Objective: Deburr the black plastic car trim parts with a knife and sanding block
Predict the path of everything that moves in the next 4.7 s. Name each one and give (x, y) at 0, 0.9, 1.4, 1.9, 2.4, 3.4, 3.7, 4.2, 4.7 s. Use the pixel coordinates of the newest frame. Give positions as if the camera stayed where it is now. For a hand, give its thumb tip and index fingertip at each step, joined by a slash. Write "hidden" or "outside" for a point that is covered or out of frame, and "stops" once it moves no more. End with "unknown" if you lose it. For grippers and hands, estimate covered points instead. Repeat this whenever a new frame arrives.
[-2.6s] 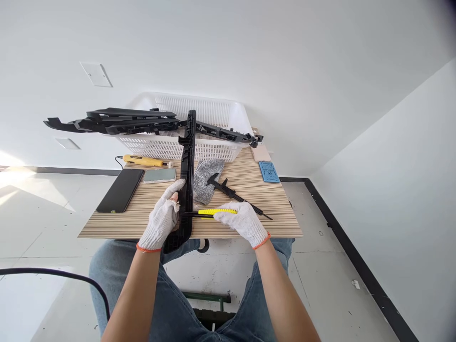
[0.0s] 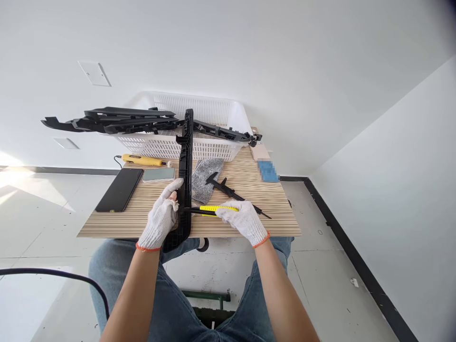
yellow and black utility knife: (211, 211) (210, 211) (210, 213) (212, 207) (213, 207) (211, 210) (215, 203) stops

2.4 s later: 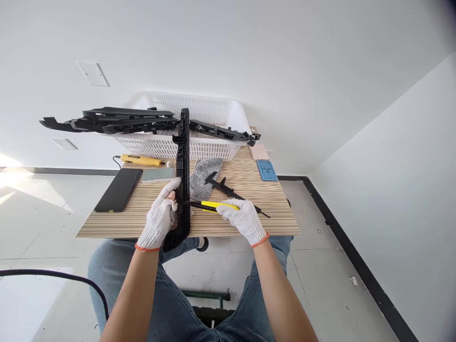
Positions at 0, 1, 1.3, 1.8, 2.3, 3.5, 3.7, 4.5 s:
yellow and black utility knife: (212, 206) (210, 209) (214, 202) (214, 203) (212, 205) (212, 206) (217, 200) (221, 197)
left hand: (177, 194)/(178, 181) (178, 194)/(179, 181) (177, 195)/(179, 181) (177, 194)/(179, 181) (177, 193)/(179, 181) (177, 193)/(180, 181) (182, 196)/(180, 180) (187, 200)/(182, 191)
right hand: (214, 208)/(214, 209) (214, 208)/(215, 210) (216, 205)/(215, 209) (216, 205)/(215, 208) (216, 206)/(215, 208) (216, 206)/(216, 207) (219, 203)/(218, 205) (223, 198)/(222, 202)

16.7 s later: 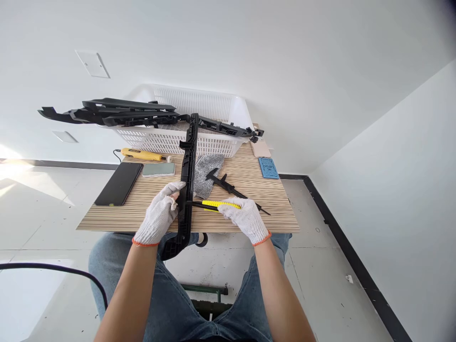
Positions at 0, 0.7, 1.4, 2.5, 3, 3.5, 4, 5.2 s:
long black plastic car trim part: (187, 184) (188, 185) (187, 185) (188, 184) (188, 184) (187, 185) (185, 183) (175, 193)
yellow and black utility knife: (213, 205) (216, 201) (216, 201) (215, 203) (217, 201) (219, 199) (228, 191) (224, 195)
left hand: (182, 193)/(182, 186) (181, 193)/(183, 185) (182, 193)/(183, 185) (181, 193)/(182, 185) (183, 193)/(183, 185) (182, 193)/(183, 185) (187, 205)/(182, 189) (183, 193)/(169, 176)
right hand: (218, 206)/(218, 206) (221, 200)/(220, 203) (220, 201)/(220, 204) (221, 200)/(220, 204) (221, 201)/(221, 204) (221, 201)/(221, 203) (233, 194)/(233, 200) (228, 196)/(226, 200)

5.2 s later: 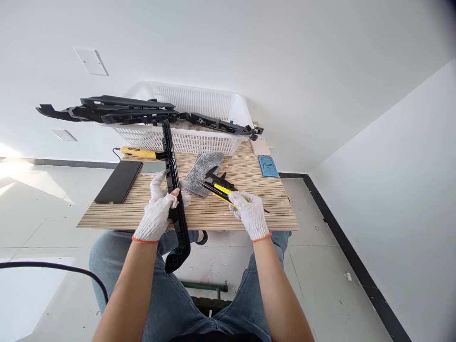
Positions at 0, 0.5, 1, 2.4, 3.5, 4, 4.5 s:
long black plastic car trim part: (175, 191) (174, 190) (169, 189) (181, 206) (179, 215) stops
yellow and black utility knife: (224, 193) (223, 194) (223, 194) (211, 211) (216, 197) (216, 197) (210, 202)
left hand: (182, 191)/(168, 174) (179, 186)/(176, 189) (172, 181)/(177, 197) (183, 187)/(184, 188) stops
right hand: (227, 194)/(226, 198) (226, 195)/(226, 199) (226, 195)/(225, 200) (215, 210)/(215, 209) (216, 200)/(217, 203) stops

